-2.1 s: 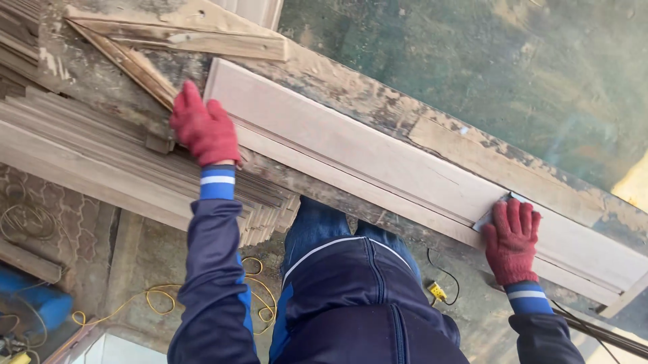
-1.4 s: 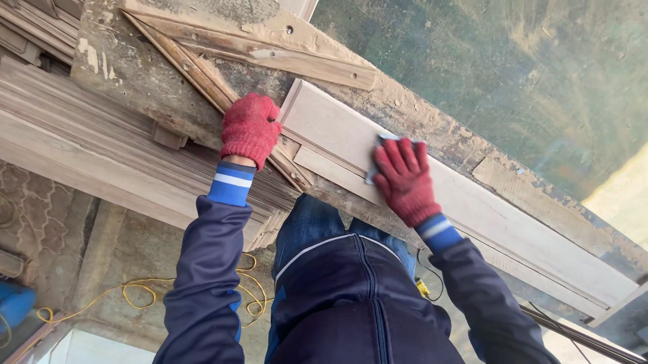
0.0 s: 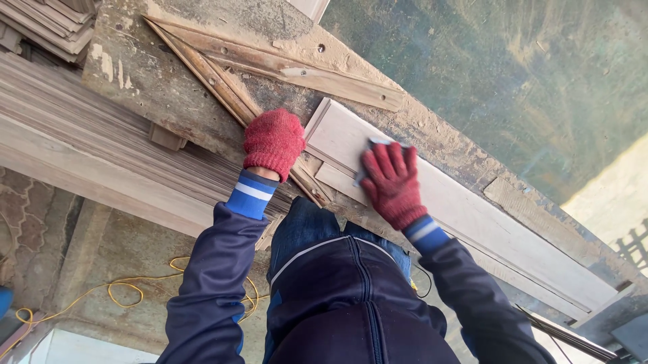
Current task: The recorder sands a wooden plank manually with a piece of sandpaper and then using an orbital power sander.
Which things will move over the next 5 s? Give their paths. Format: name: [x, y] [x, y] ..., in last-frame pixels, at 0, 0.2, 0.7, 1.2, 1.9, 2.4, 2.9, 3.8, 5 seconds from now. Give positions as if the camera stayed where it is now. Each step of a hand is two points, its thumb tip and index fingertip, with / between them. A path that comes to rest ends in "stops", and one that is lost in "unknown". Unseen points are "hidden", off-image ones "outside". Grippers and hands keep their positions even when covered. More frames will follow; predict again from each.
grey-blue piece of sandpaper: [383, 159] [327, 124] [472, 206] [491, 226] [448, 206] [426, 169] [361, 122] [389, 157] [455, 201]
left hand: [298, 133]/[292, 135] [297, 133]/[294, 135] [299, 139]/[294, 133] [296, 136]/[291, 134] [304, 137]/[297, 140] [306, 138]/[300, 138] [307, 137]/[301, 138] [305, 137]/[300, 137] [446, 153]/[451, 127]
right hand: [354, 179]/[360, 153] [309, 148]/[309, 117] [440, 210]/[458, 190] [464, 228]/[482, 210] [420, 212]/[425, 189] [401, 179]/[417, 154] [326, 138]/[344, 105] [356, 174]/[369, 147] [435, 215]/[452, 196]

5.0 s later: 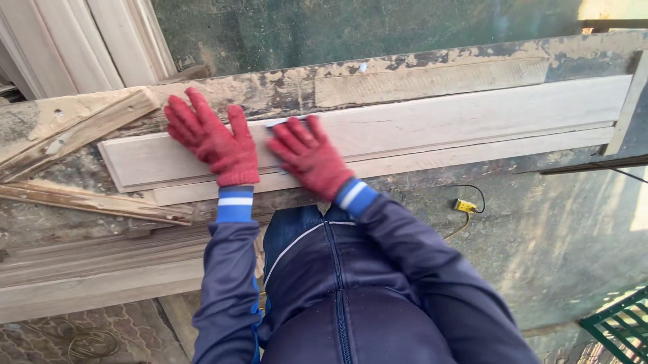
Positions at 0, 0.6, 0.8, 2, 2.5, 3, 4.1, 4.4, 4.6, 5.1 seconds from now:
grey-blue piece of sandpaper: [290, 140] [401, 121] [354, 117] [313, 131] [503, 112] [496, 124] [500, 115] [393, 147] [478, 137] [426, 119]
left hand: [233, 107]/[185, 89] [239, 101]/[196, 91] [238, 103]/[198, 92] [246, 100]/[202, 88] [249, 101]/[214, 88] [251, 101]/[215, 85] [325, 97]/[296, 67] [325, 97]/[296, 67] [325, 96]/[296, 67] [322, 97]/[291, 70]
right hand: [285, 164]/[273, 139] [378, 146]/[376, 119] [340, 145]/[332, 112] [315, 165]/[298, 135] [465, 128]/[482, 97] [464, 136]/[480, 108] [473, 121]/[498, 100] [380, 158]/[383, 133] [447, 147]/[457, 124] [392, 133]/[410, 105]

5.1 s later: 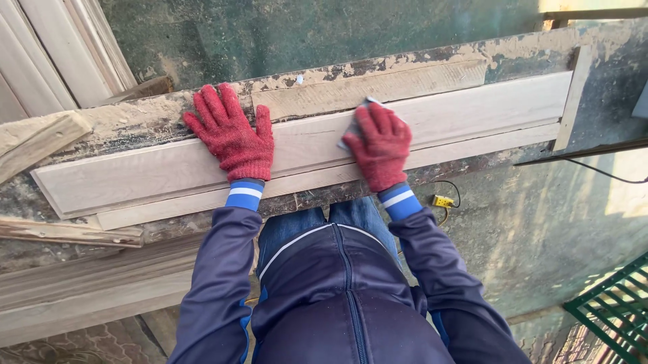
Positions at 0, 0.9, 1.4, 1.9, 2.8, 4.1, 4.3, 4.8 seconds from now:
grey-blue piece of sandpaper: [370, 124] [394, 118] [404, 127] [372, 178] [375, 125] [330, 140] [382, 132] [394, 129]
right hand: [338, 140]/[352, 112] [368, 99]/[388, 69] [404, 133]/[440, 101] [387, 178]/[389, 185] [388, 130]/[402, 96] [329, 164]/[321, 141] [371, 158]/[361, 134] [362, 151]/[369, 133]

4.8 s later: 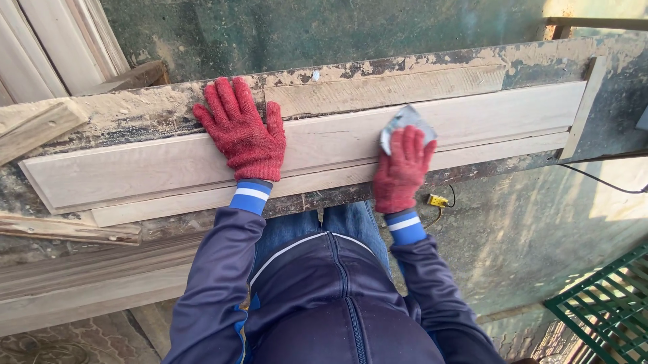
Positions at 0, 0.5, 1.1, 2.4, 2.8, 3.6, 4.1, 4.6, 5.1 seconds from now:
grey-blue piece of sandpaper: [407, 132] [327, 150] [416, 125] [403, 137] [385, 147] [207, 168] [189, 181] [197, 155] [161, 155]
left hand: [274, 106]/[241, 80] [267, 105]/[240, 79] [262, 106]/[236, 82] [241, 134]/[199, 106] [78, 136]/[15, 121] [9, 154]/outside [14, 151]/outside stops
right hand: [373, 154]/[380, 135] [332, 168]/[325, 147] [396, 148]/[400, 127] [383, 155]/[388, 134] [362, 156]/[364, 143] [196, 197]/[183, 173] [189, 207]/[164, 183] [198, 183]/[175, 158] [173, 182]/[134, 158]

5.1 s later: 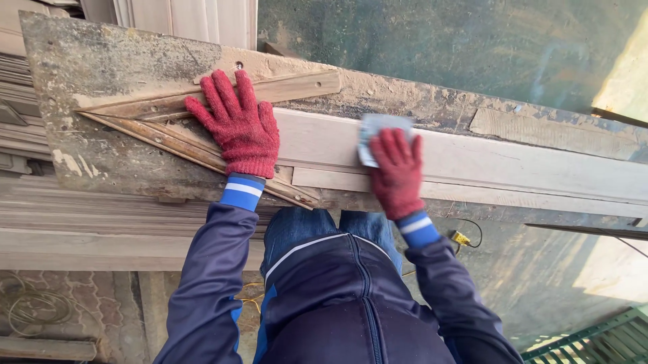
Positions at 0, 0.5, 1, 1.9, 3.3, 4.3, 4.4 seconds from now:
grey-blue piece of sandpaper: [385, 140] [346, 151] [310, 141] [564, 183] [294, 130] [530, 169] [569, 176]
left hand: [270, 100]/[243, 69] [268, 102]/[241, 70] [271, 99]/[244, 66] [311, 105]/[299, 75] [284, 180]/[291, 161] [461, 143]/[462, 115] [475, 138]/[477, 110]
right hand: [372, 165]/[368, 137] [349, 180]/[336, 154] [318, 165]/[309, 142] [532, 190]/[548, 175] [294, 159]/[283, 135] [506, 179]/[523, 161] [543, 181]/[561, 167]

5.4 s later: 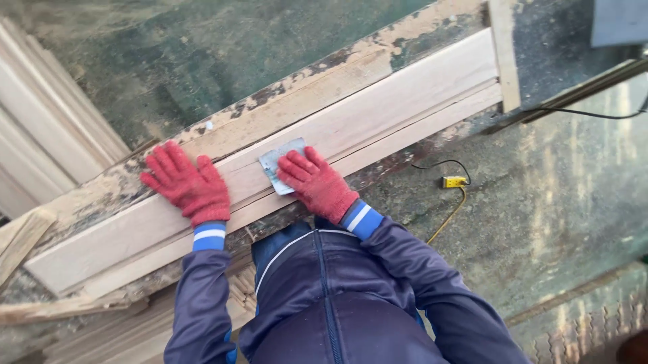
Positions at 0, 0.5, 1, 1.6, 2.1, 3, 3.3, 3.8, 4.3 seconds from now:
long pale wooden plank: [268, 160] [268, 160] [268, 160] [268, 160] [268, 160] [268, 160] [268, 160] [256, 167] [230, 186]
grey-blue piece of sandpaper: [287, 166] [401, 112] [420, 105] [384, 126] [370, 118] [262, 177] [354, 132] [325, 152] [36, 325]
left hand: [210, 158]/[171, 142] [205, 159]/[175, 142] [208, 159]/[172, 141] [208, 159]/[172, 141] [209, 159]/[173, 141] [158, 185]/[114, 186] [42, 290]/[32, 291] [11, 282]/[34, 274] [60, 311]/outside
right hand: [298, 181]/[285, 160] [384, 127]/[392, 106] [396, 125]/[408, 104] [371, 140]/[381, 121] [356, 136]/[355, 116] [272, 198]/[253, 180] [340, 146]/[341, 131] [320, 168]/[321, 155] [63, 342]/[30, 338]

